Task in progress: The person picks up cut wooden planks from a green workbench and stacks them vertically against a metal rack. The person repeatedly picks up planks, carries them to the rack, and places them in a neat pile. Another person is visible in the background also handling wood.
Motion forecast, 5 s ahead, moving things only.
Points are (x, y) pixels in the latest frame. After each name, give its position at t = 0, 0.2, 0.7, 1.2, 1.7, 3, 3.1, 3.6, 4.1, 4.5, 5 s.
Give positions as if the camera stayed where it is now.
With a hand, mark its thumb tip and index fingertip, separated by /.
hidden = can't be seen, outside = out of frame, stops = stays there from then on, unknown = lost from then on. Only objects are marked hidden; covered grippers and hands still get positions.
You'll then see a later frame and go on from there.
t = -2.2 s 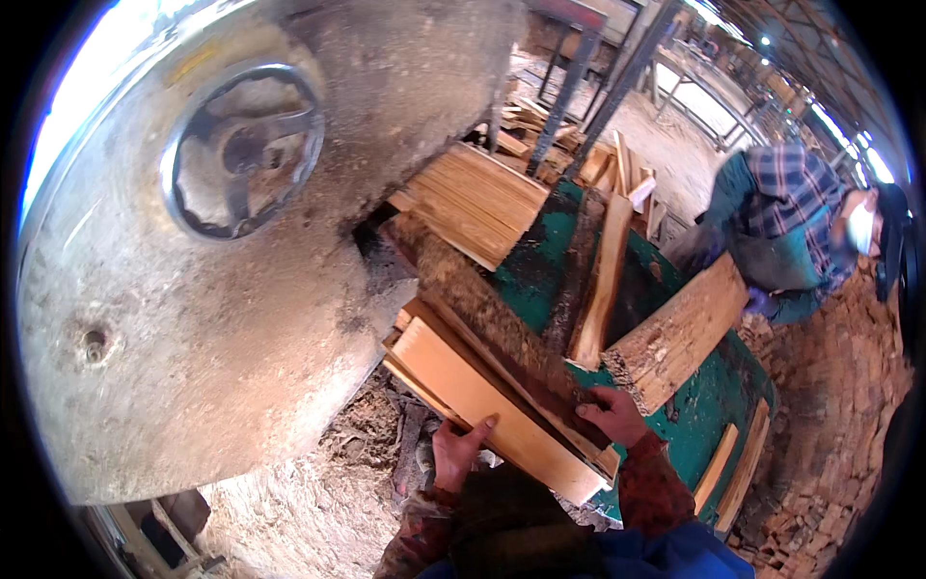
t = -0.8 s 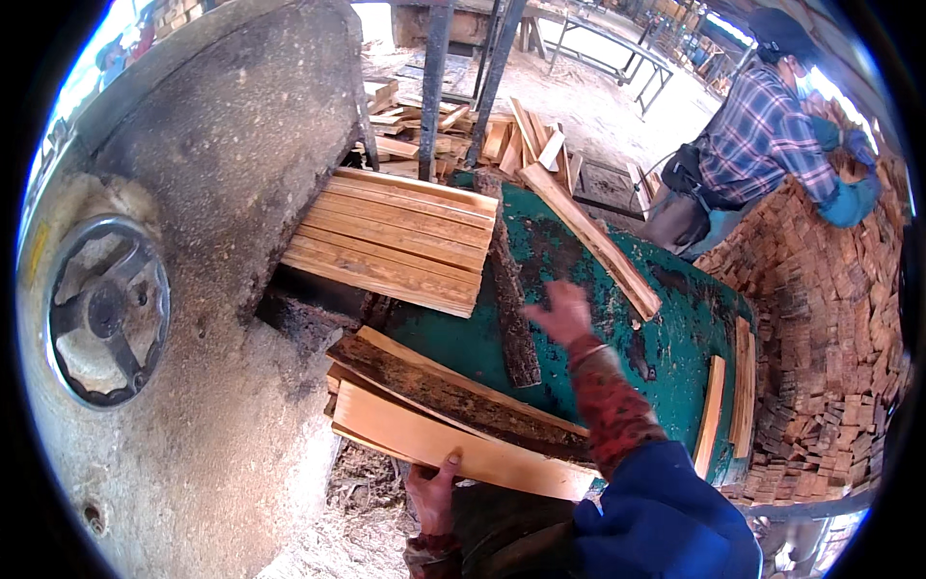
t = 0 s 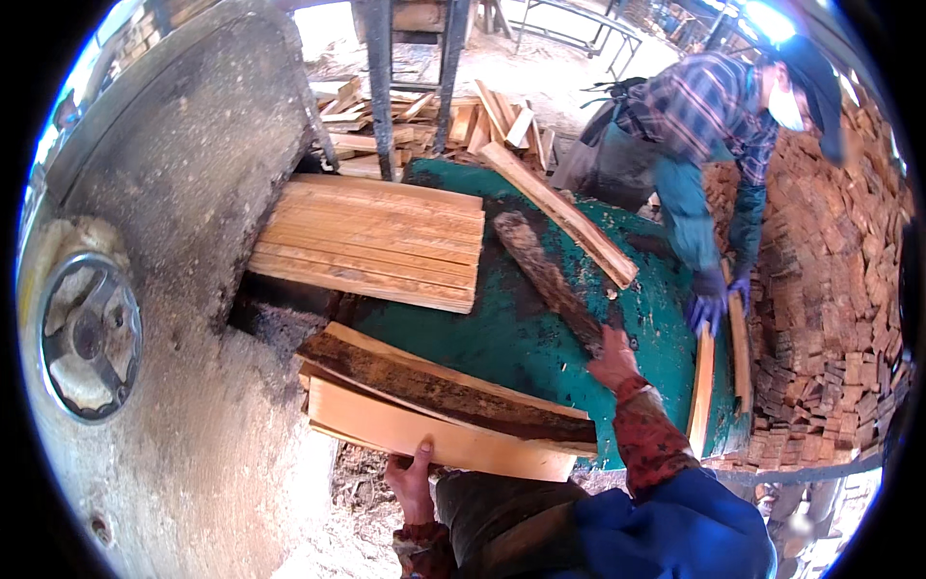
bundle of thin boards and bark offcuts: (446, 421) (441, 417) (440, 423) (421, 420) (428, 425) (417, 433) (416, 434) (413, 438) (418, 433) (439, 432) (435, 435)
dark bark strip: (551, 284) (577, 304) (414, 394) (362, 393) (368, 383) (318, 395) (316, 395) (311, 399) (346, 407) (396, 406) hidden
long dark bark strip: hidden hidden hidden hidden (275, 221) (297, 281) (298, 281) (312, 289) (336, 309) (407, 355) (430, 402)
left hand: (426, 440)/(418, 438) (428, 442)/(418, 440) (432, 437)/(422, 441) (435, 437)/(425, 436) (437, 438)/(425, 437) (436, 452)/(431, 449) stops
right hand: (594, 362)/(604, 330) (617, 381)/(630, 345) (543, 422)/(523, 384) (489, 414)/(476, 382) (478, 388)/(459, 360) (349, 322)/(354, 297) (340, 315)/(344, 293) (346, 311)/(359, 294) (409, 331)/(416, 318) (551, 382)/(544, 381) (587, 399)/(584, 384)

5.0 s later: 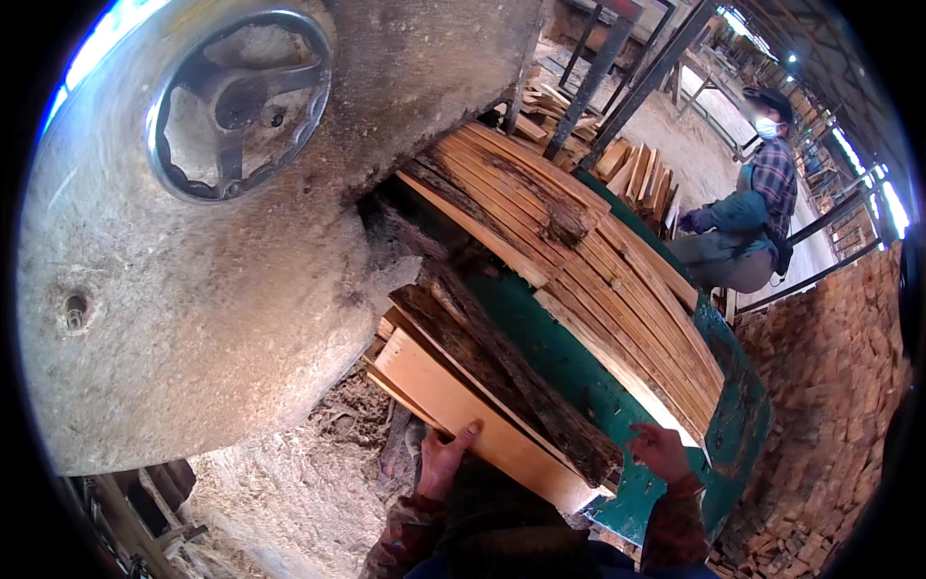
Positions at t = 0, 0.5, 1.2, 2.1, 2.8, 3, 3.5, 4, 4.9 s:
bundle of thin boards and bark offcuts: (485, 410) (487, 408) (485, 404) (485, 408) (471, 397) (472, 400) (468, 399) (479, 399) (482, 415)
long dark bark strip: (524, 376) (508, 361) (513, 369) (489, 337) hidden hidden hidden hidden hidden
light wooden edge slat: (475, 232) (482, 229) (515, 287) (501, 381) (479, 368) (480, 368) (468, 360) (498, 375) (444, 326)
wide dark bark slab: hidden hidden hidden hidden hidden (419, 211) (415, 196) (453, 210) (534, 350)
thin ragged bark strip: hidden hidden hidden hidden hidden hidden hidden (440, 220) (488, 380)
left hand: (478, 424)/(466, 419) (483, 427)/(473, 421) (483, 425)/(472, 420) (480, 428)/(472, 420) (485, 432)/(482, 425) (485, 433)/(484, 429) (490, 435)/(487, 426) (485, 428)/(482, 422) (463, 422)/(467, 415)
right hand: (626, 446)/(628, 433) (542, 288)/(542, 254) (581, 337)/(594, 323) (532, 353)/(533, 337) (444, 243)/(447, 201) (430, 241)/(442, 216) (389, 203)/(409, 197) (459, 245)/(485, 247) (613, 479)/(613, 471)

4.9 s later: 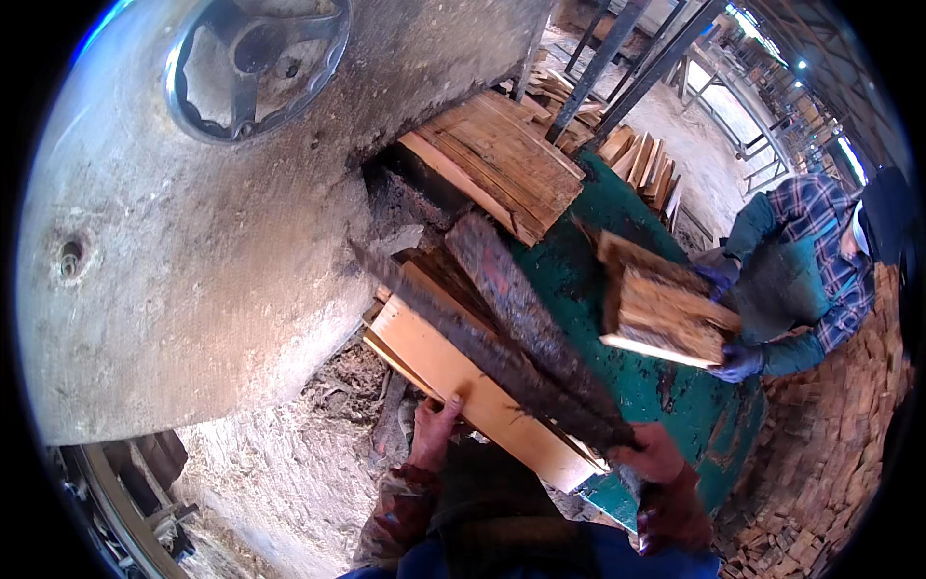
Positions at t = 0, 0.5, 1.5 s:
bundle of thin boards and bark offcuts: (477, 388) (482, 374) (499, 368)
light wooden edge slat: (441, 297) (450, 324) (504, 373)
wide dark bark slab: (532, 321) (509, 344) (463, 381)
thin ragged bark strip: (485, 350) (455, 391) (440, 394)
bark-faced wooden slab: hidden (679, 337) (616, 283)
right hand: (610, 456)/(609, 448) (585, 470)/(591, 450) (636, 290)/(625, 254)

